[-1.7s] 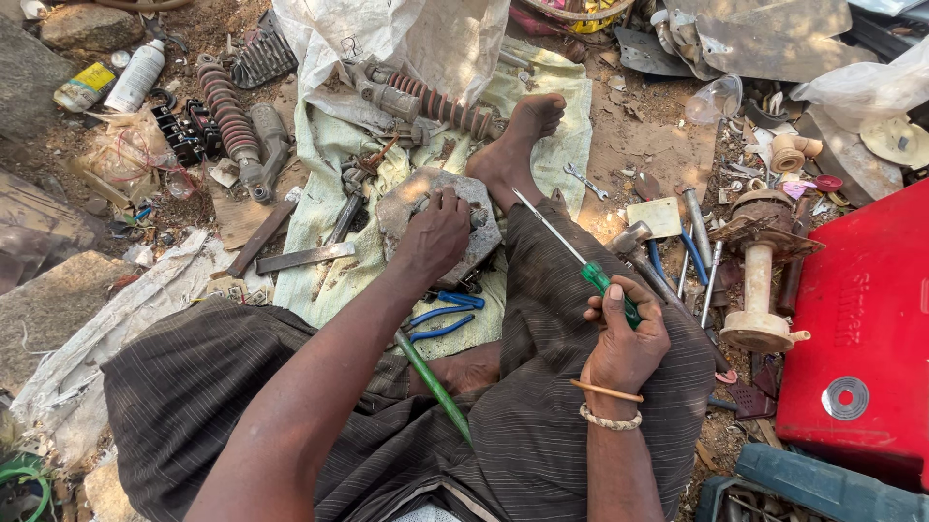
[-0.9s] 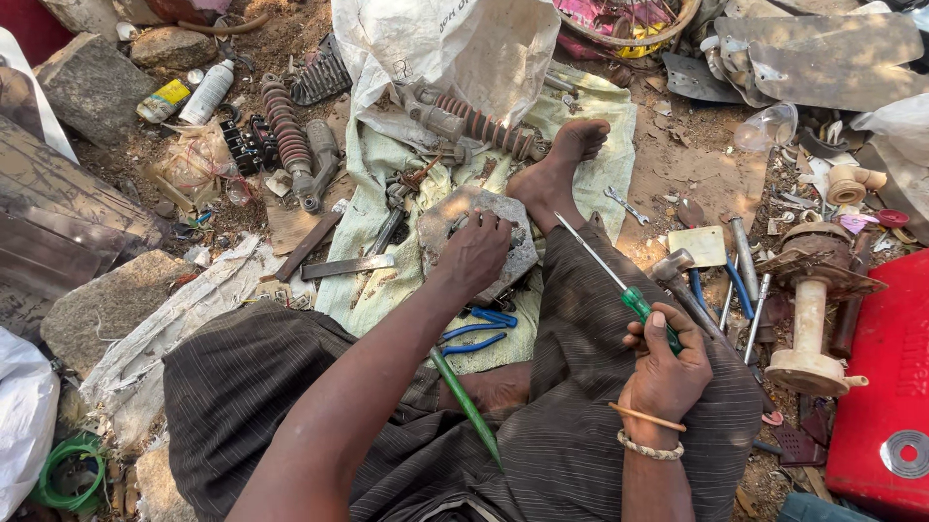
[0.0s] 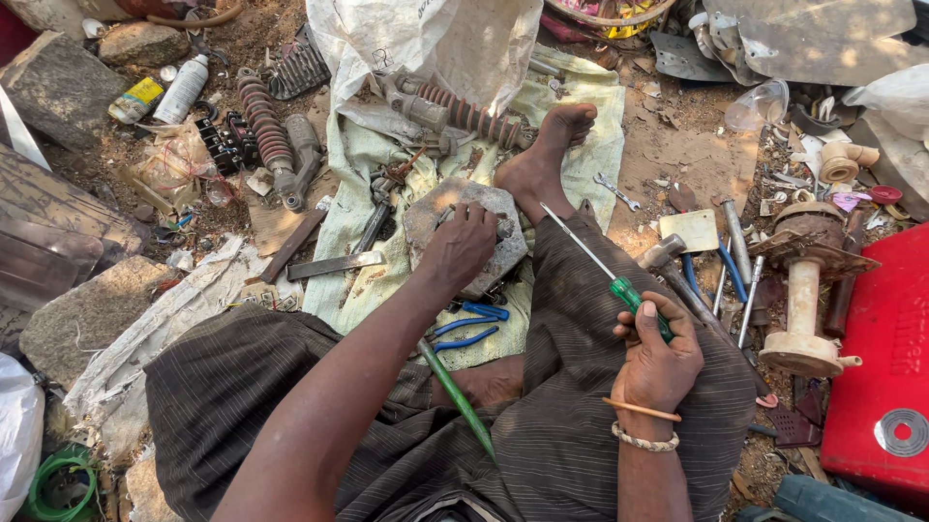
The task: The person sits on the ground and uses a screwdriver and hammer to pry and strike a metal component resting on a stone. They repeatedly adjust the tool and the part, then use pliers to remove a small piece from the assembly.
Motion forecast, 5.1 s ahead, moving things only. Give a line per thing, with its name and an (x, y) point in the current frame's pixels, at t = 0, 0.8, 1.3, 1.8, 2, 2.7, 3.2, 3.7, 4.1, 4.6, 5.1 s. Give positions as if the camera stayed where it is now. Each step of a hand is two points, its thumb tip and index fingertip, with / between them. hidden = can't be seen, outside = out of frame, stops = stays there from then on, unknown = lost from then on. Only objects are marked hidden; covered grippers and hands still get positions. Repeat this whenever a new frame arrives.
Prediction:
left hand: (485, 229)/(479, 217) (486, 233)/(480, 215) (484, 237)/(476, 221) (483, 232)/(477, 219) (487, 234)/(478, 220) (491, 232)/(482, 221) (491, 230)/(483, 216) (490, 231)/(476, 226) (486, 228)/(476, 217) (476, 225)/(463, 227) (469, 247)/(457, 241)

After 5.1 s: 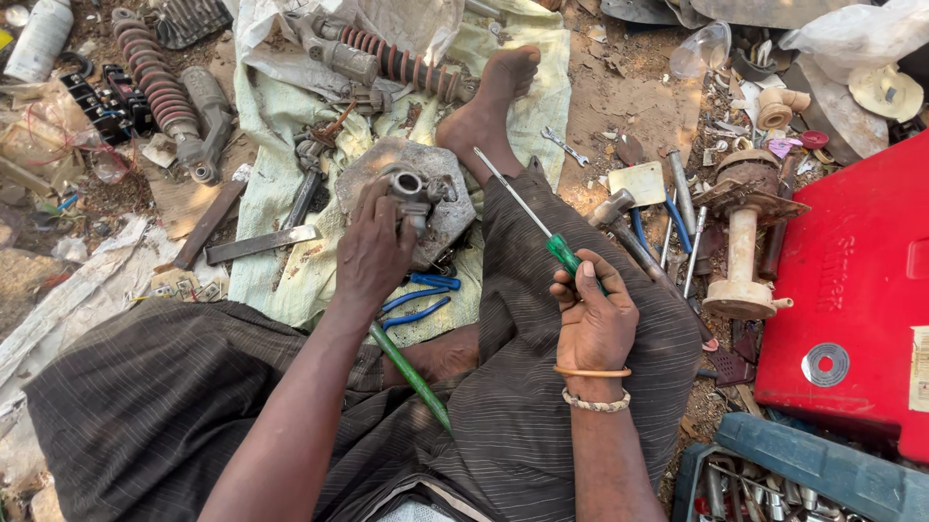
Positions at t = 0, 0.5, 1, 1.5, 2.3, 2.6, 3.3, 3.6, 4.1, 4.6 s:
green-handled screwdriver: (546, 232) (535, 234) (526, 245) (503, 253) (486, 280) (513, 269) (485, 272) (484, 255) (473, 249) (483, 278)
metal carburetor-like component: (411, 197) (418, 190) (428, 191) (416, 202) (425, 200) (434, 186) (428, 193) (425, 195) (429, 184) (425, 192)
left hand: (409, 215)/(395, 208) (414, 212)/(404, 201) (419, 207)/(405, 186) (432, 236)/(406, 194) (425, 243)/(411, 181) (451, 224)/(405, 175) (442, 229)/(404, 178) (445, 231)/(397, 177) (442, 230)/(399, 176) (438, 282)/(414, 209)
right hand: (589, 267)/(585, 255) (585, 268)/(577, 256) (529, 285)/(511, 273) (508, 284)/(519, 262) (502, 303)/(503, 290) (521, 303)/(526, 285) (498, 293)/(510, 276) (513, 269)/(527, 269) (495, 267)/(516, 259) (500, 299)/(510, 285)

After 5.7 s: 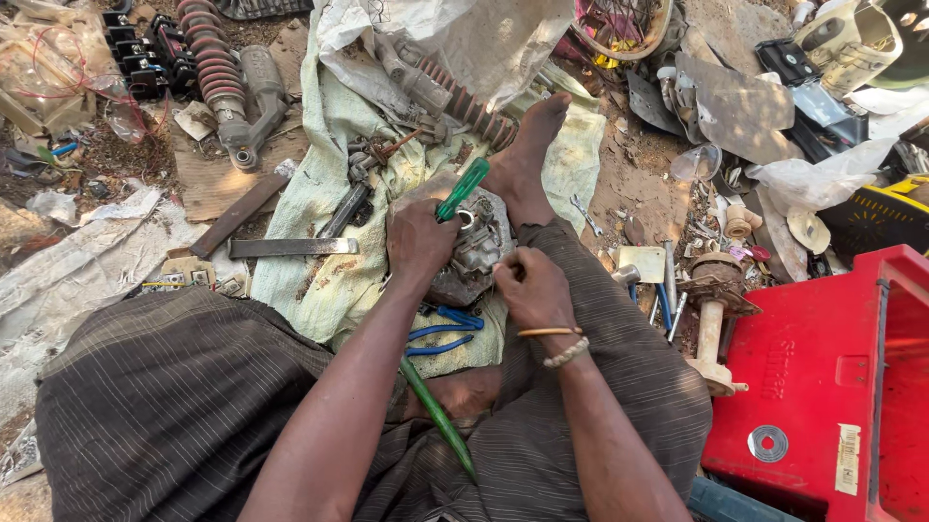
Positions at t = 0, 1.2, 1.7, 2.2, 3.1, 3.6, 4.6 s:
green-handled screwdriver: (456, 197) (573, 321) (575, 325) (576, 327) (564, 329) (569, 329) (530, 337)
left hand: (464, 219)/(451, 224) (477, 286)/(447, 235) (517, 257)/(470, 207) (488, 299)/(510, 212) (487, 284)/(506, 195) (527, 285)/(494, 218) (517, 286)/(493, 235)
right hand: (506, 270)/(511, 273) (565, 356)/(553, 343) (580, 350)/(557, 340) (583, 356)/(560, 343) (567, 359)/(558, 342) (573, 360)/(572, 343) (538, 358)/(530, 350)

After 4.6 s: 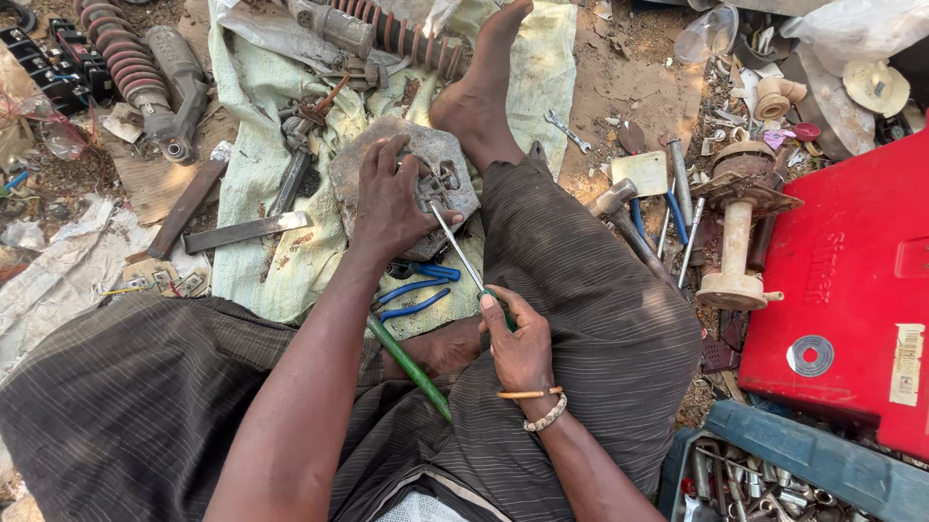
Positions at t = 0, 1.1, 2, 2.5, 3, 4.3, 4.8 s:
green-handled screwdriver: (476, 278) (478, 283) (465, 296) (486, 278) (469, 300) (454, 288) (454, 288)
metal carburetor-like component: (424, 184) (429, 195) (422, 210) (435, 203) (414, 192) stops
rusty flat chisel: (186, 209) (186, 209) (186, 209) (186, 209) (186, 209) (190, 196) (212, 195)
left hand: (459, 227)/(422, 176) (440, 228)/(422, 163) (436, 251)/(419, 179) (440, 251)/(427, 169) (442, 247)/(437, 171) (205, 201)/(186, 203) (210, 221)/(194, 207)
right hand: (484, 299)/(482, 291) (501, 284)/(477, 283) (480, 300)/(457, 297) (480, 306)/(488, 290) (455, 343)/(474, 291) (449, 348)/(453, 336) (420, 360)/(422, 345)

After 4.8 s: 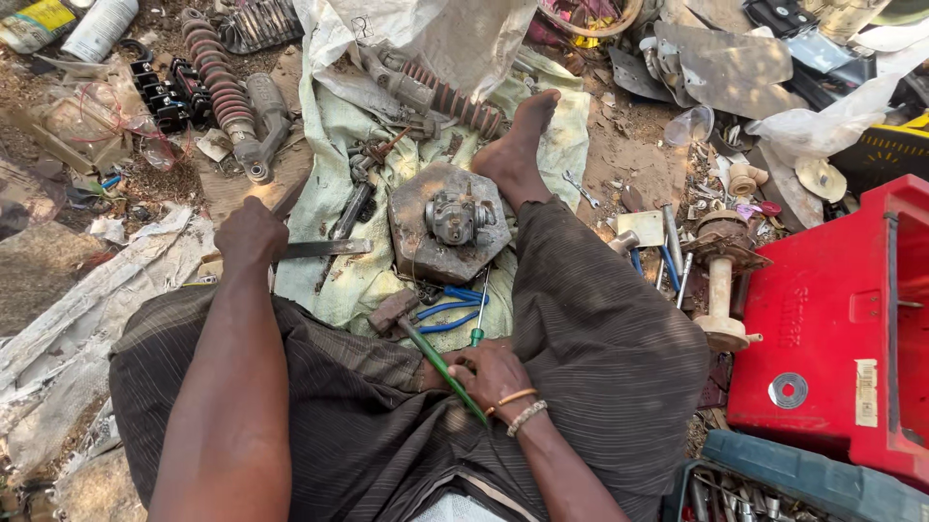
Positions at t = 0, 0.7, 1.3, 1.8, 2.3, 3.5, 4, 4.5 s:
green-handled hammer: (434, 358) (462, 357) (444, 351) (449, 349) (511, 240) (515, 190) (532, 155) (517, 77)
rusty flat chisel: (282, 207) (327, 178) (410, 204) (437, 206) (436, 202) (430, 175) stops
left hand: (271, 231)/(257, 219) (320, 212)/(298, 216) (410, 232)/(403, 229) (421, 237)/(411, 229) (416, 231)/(417, 221) (425, 209)/(424, 207) (439, 197)/(433, 208) (431, 197)/(431, 209)
right hand: (454, 365)/(456, 353) (476, 389)/(489, 366) (454, 381)/(454, 368) (440, 332)/(429, 333) (515, 266)/(529, 232) (533, 219)/(543, 182) (544, 183)/(552, 145) (534, 111)/(542, 69)

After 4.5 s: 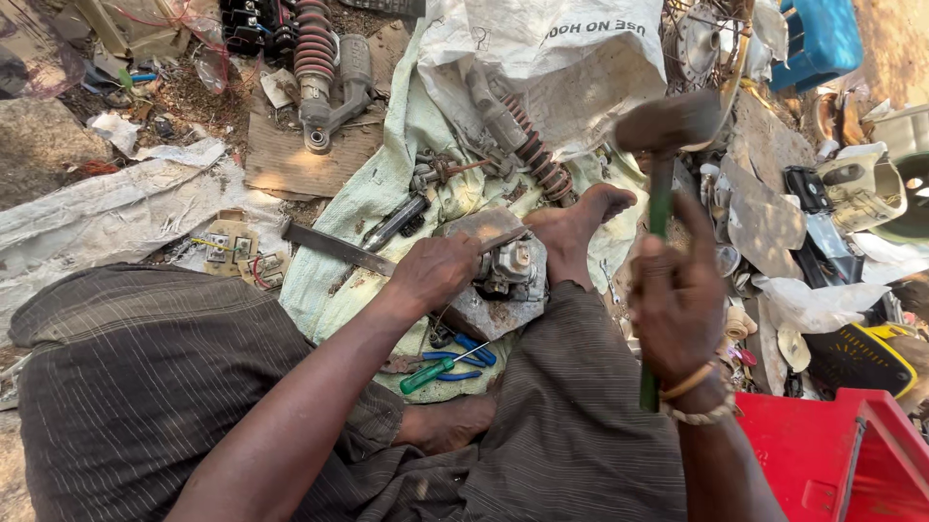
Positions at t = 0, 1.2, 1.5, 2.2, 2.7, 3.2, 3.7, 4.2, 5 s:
green-handled hammer: (659, 225) (378, 423) (363, 436) (579, 355) (595, 365) (592, 361) (518, 286) (505, 304) (361, 396)
metal carburetor-like component: (507, 265) (506, 278) (503, 289) (504, 288) (495, 276) (501, 275) (479, 275) (479, 275) (500, 258)
rusty flat chisel: (488, 242) (378, 229) stops
left hand: (475, 253)/(466, 262) (513, 307)/(501, 227) (504, 310)/(499, 248) (359, 225)/(333, 184) (482, 295)/(473, 229) (497, 256)/(494, 240) (397, 237)/(367, 199) (373, 222)/(351, 202) (493, 295)/(508, 241)
right hand: (644, 251)/(663, 210) (361, 424)/(376, 387) (342, 436)/(362, 398) (564, 353)/(582, 324) (587, 366)/(600, 334) (586, 367)/(595, 338) (531, 296)/(532, 271) (507, 337)/(497, 314) (358, 422)/(369, 391)

